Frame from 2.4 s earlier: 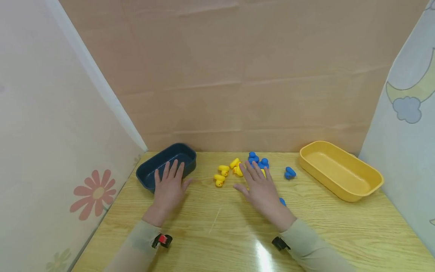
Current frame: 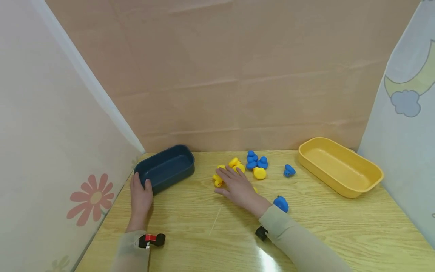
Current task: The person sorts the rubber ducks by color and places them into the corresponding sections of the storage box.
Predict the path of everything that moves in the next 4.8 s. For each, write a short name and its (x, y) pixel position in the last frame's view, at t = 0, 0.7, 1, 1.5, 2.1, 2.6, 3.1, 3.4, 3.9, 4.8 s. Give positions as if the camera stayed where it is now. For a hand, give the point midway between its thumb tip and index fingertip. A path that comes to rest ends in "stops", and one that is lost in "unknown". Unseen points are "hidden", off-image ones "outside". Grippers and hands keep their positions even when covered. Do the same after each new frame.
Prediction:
dark blue plastic bin: (164, 168) (170, 167) (174, 167) (180, 167) (185, 167) stops
yellow rubber duck: (217, 181) (218, 183) (217, 183) (218, 183) (223, 175) (212, 164) (200, 163) (198, 165) (197, 165) (190, 174)
left hand: (141, 177) (142, 173) (146, 170) (153, 168) (159, 167) (159, 167) unknown
right hand: (218, 182) (220, 185) (219, 186) (224, 184) (233, 176) (222, 165) (211, 165) (209, 165) (209, 167) (225, 162)

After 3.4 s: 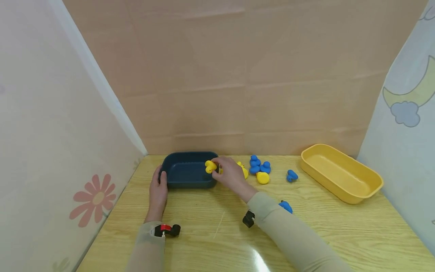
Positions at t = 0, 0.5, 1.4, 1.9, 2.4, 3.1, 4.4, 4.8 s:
yellow rubber duck: (227, 173) (227, 173) (227, 173) (227, 173) (227, 173) (227, 173) (231, 160) (223, 161)
right hand: (214, 168) (214, 170) (229, 165) (230, 171) (230, 172) (231, 175) (235, 162) (227, 164)

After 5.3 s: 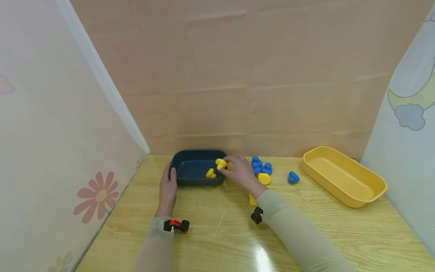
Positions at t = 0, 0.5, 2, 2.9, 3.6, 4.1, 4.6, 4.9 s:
yellow rubber duck: (253, 200) (253, 200) (253, 200) (253, 200) (254, 198) (253, 199) (254, 196) (249, 188)
right hand: (224, 166) (223, 167) (254, 179) (260, 196) (260, 200) (260, 199) (261, 198) (258, 189)

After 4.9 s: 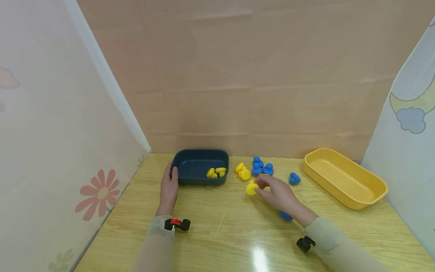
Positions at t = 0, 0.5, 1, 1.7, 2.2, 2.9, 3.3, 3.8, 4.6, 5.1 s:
yellow rubber duck: (252, 189) (238, 171) (226, 163) (205, 164) stops
right hand: (259, 189) (244, 171) (231, 164) (232, 163) (252, 167) (267, 175) (270, 178) (271, 180) (272, 181) (269, 175)

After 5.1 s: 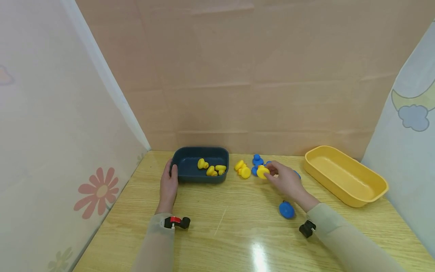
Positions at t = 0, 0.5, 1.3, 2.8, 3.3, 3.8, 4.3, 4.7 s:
yellow rubber duck: (262, 172) (255, 167) (237, 163) (213, 160) stops
right hand: (270, 173) (261, 168) (242, 164) (230, 157) (240, 158) (247, 163) (249, 168) (249, 171)

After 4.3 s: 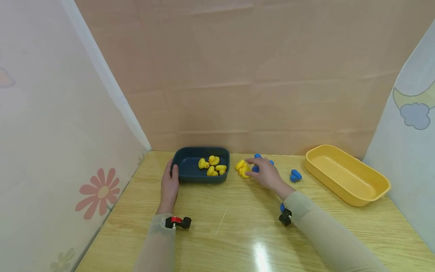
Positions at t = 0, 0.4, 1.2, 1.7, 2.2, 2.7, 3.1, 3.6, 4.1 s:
yellow rubber duck: (244, 173) (245, 172) (244, 173) (243, 175) (244, 171) (239, 163) (233, 161) (222, 162) (214, 166)
right hand: (250, 168) (250, 171) (250, 174) (250, 175) (250, 171) (245, 164) (239, 162) (228, 163) (219, 166)

